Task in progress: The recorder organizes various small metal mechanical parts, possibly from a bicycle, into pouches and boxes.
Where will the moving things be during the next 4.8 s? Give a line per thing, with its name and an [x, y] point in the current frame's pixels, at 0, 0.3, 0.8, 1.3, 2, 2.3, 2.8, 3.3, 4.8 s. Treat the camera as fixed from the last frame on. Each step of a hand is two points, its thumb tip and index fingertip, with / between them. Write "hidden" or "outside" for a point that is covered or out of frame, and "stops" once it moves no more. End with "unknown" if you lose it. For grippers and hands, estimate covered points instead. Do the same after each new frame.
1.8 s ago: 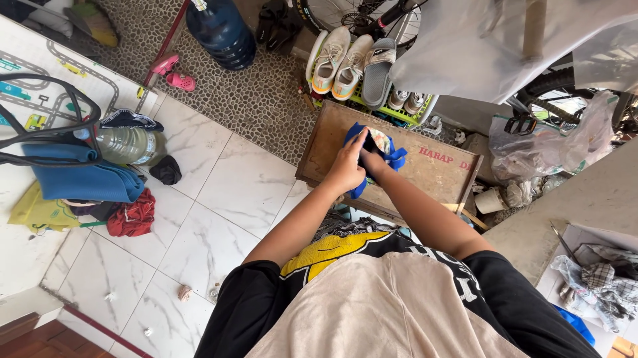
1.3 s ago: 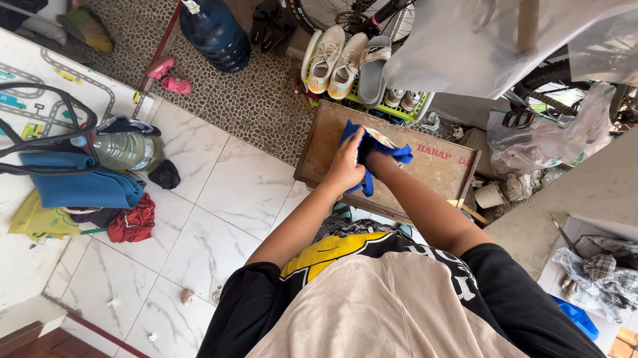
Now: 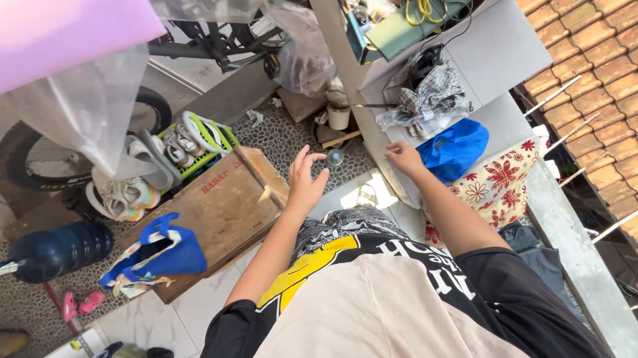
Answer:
loose thin metal spokes: [377, 105] [377, 105] [372, 104] [364, 111] [362, 97] [349, 104] [368, 91] [382, 64] [375, 76]
checkered cloth: [435, 93] [435, 93] [435, 93] [435, 93] [442, 84] [428, 101] [459, 73] [401, 127] outside
left hand: [323, 168]/[321, 155] [371, 150]/[368, 140] [370, 141]/[368, 135] [367, 136]/[365, 131] [372, 91]/[372, 87] [355, 90]/[357, 85] [366, 74]/[371, 67] [403, 62]/[413, 61] [396, 82]/[393, 95]
right hand: [387, 150]/[388, 144] [412, 139]/[413, 133] [389, 101]/[388, 101] [387, 102]/[384, 96] [412, 84]/[436, 68] [456, 83]/[457, 81] [506, 60]/[500, 46] [415, 107]/[419, 101] outside

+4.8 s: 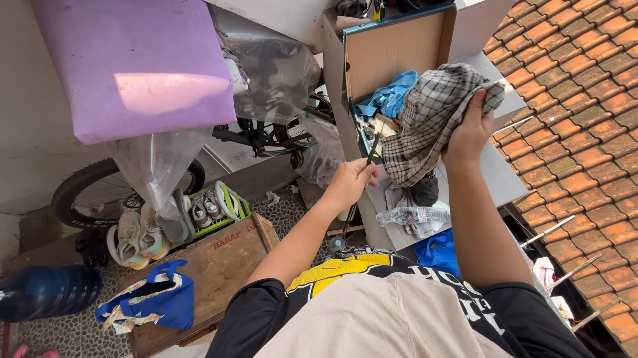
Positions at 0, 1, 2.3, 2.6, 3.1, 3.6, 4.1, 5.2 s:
loose thin metal spokes: [367, 167] [353, 130] [322, 130] [331, 128] [300, 154] [281, 182] [254, 261] [250, 294]
checkered cloth: [434, 117] [361, 177] [397, 165] [368, 197] [414, 183] [328, 214] [307, 254] [269, 283]
left hand: [378, 170]/[376, 179] [356, 133]/[363, 150] [302, 106]/[317, 116] [327, 115]/[338, 128] [282, 130]/[295, 141] [279, 182]/[294, 179] [214, 278]/[220, 269] [192, 300]/[185, 330]
right hand: [476, 96]/[458, 92] [358, 171]/[359, 160] [396, 171]/[394, 166] [364, 185]/[360, 182] [407, 176]/[403, 174] [322, 218]/[318, 214] [299, 248]/[300, 249] [268, 274]/[272, 278]

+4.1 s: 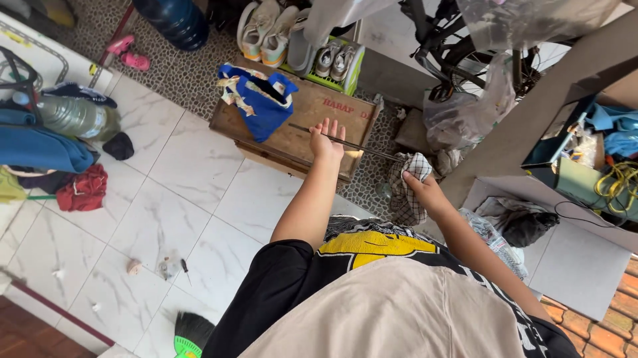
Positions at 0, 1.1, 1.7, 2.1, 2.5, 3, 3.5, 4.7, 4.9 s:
loose thin metal spokes: [344, 142] [311, 160] [311, 160] [311, 160] hidden hidden hidden hidden hidden
checkered cloth: [408, 186] [351, 175] [353, 177] [369, 169] [422, 209] [464, 270] [466, 249] [480, 257] [486, 259]
clear plastic packet of spokes: [493, 242] [493, 242] [493, 242] [493, 242] [493, 242] [493, 242] [515, 250] [518, 249] [526, 251]
left hand: [312, 126]/[322, 125] [278, 124]/[255, 139] [278, 126]/[256, 122] [293, 137]/[275, 130] [379, 152]/[378, 153] [448, 212]/[445, 210] [489, 235]/[506, 221] [468, 239]/[477, 231] [467, 244]/[478, 235]
right hand: [403, 174]/[400, 175] [353, 166]/[350, 171] [356, 169]/[353, 172] [377, 162]/[377, 160] [442, 209]/[436, 203] [485, 266]/[486, 263] [490, 250]/[490, 249] [507, 257]/[501, 247] [521, 254]/[513, 248]

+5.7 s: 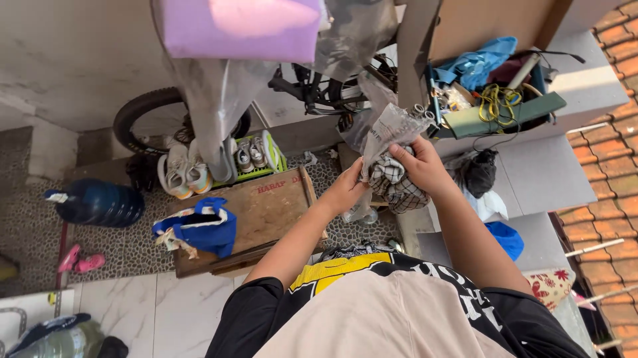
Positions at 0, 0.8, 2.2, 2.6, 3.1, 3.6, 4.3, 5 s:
checkered cloth: [397, 182] [305, 193] [260, 168] [261, 188] [303, 208] [336, 201] [362, 169] [487, 195]
clear plastic packet of spokes: [384, 139] [276, 158] [229, 170] [220, 181] [251, 241] [269, 230] stops
left hand: [369, 181]/[368, 156] [276, 190]/[281, 171] [261, 193]/[246, 169] [252, 191]/[251, 183] [253, 235]/[252, 235] [282, 224]/[285, 229] [353, 175]/[361, 168] [453, 183]/[457, 182]
right hand: [392, 148]/[388, 138] [279, 156]/[273, 152] [231, 143]/[235, 140] [229, 167]/[223, 161] [273, 190]/[268, 183] [326, 170]/[322, 169] [384, 191]/[377, 177] [493, 194]/[503, 184]

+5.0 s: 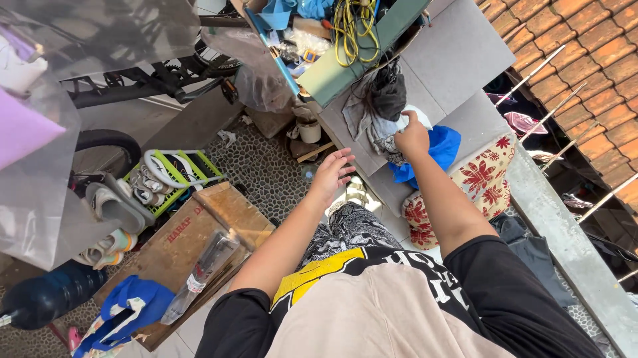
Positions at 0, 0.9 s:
checkered cloth: [390, 138] [387, 124]
left hand: [343, 159]/[348, 151] [360, 136]/[362, 130]
right hand: [396, 133]/[403, 115] [388, 109]/[388, 98]

